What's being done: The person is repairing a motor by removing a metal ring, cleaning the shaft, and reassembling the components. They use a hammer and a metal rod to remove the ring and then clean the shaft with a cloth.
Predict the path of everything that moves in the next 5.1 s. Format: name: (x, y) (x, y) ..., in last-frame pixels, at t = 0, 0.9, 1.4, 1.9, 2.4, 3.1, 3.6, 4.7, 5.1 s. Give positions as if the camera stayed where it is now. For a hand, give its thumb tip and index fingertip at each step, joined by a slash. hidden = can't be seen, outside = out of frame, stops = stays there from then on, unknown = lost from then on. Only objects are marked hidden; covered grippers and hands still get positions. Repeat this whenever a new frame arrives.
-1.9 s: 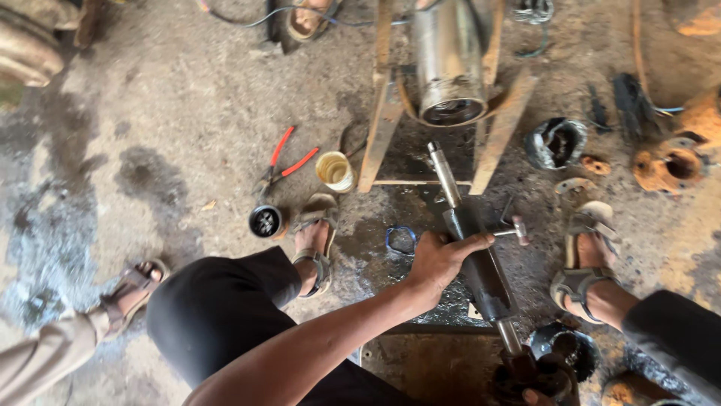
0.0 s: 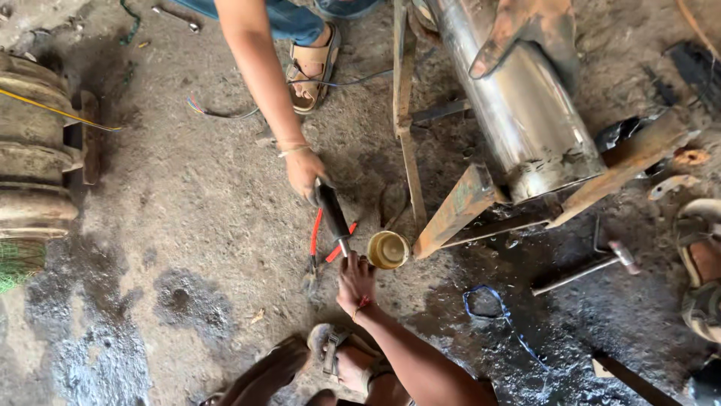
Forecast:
motor rotor with steel shaft: (331, 210) (337, 223) stops
small metal ring: hidden hidden hidden (556, 260) (617, 270) (521, 287) (519, 286) (519, 281) hidden
right hand: (344, 282)/(347, 253) (492, 202)/(514, 183) (483, 185)/(514, 186) (519, 245)/(533, 234) (574, 247)/(587, 243) (504, 294)/(512, 278) (501, 294)/(509, 281) (501, 287)/(509, 279) (521, 252)/(535, 230)

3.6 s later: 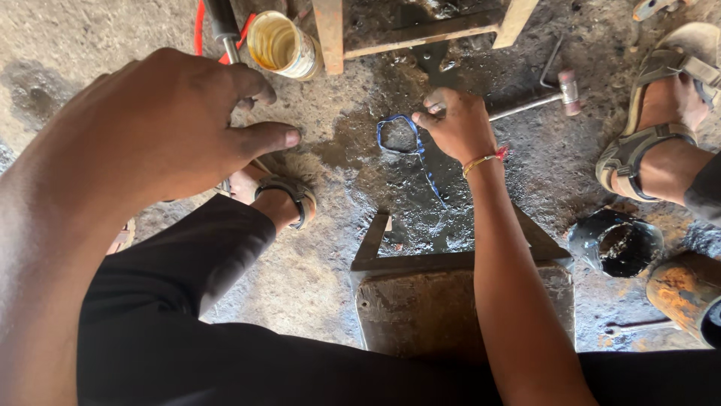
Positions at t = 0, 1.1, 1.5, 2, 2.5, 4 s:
left hand: (281, 145)/(233, 106) (281, 146)/(234, 120) (291, 152)/(248, 125) (299, 155)/(249, 142) (298, 157)/(249, 142) (299, 152)/(247, 133)
right hand: (414, 118)/(428, 105) (417, 111)/(431, 106) (437, 46)/(463, 12) outside outside outside

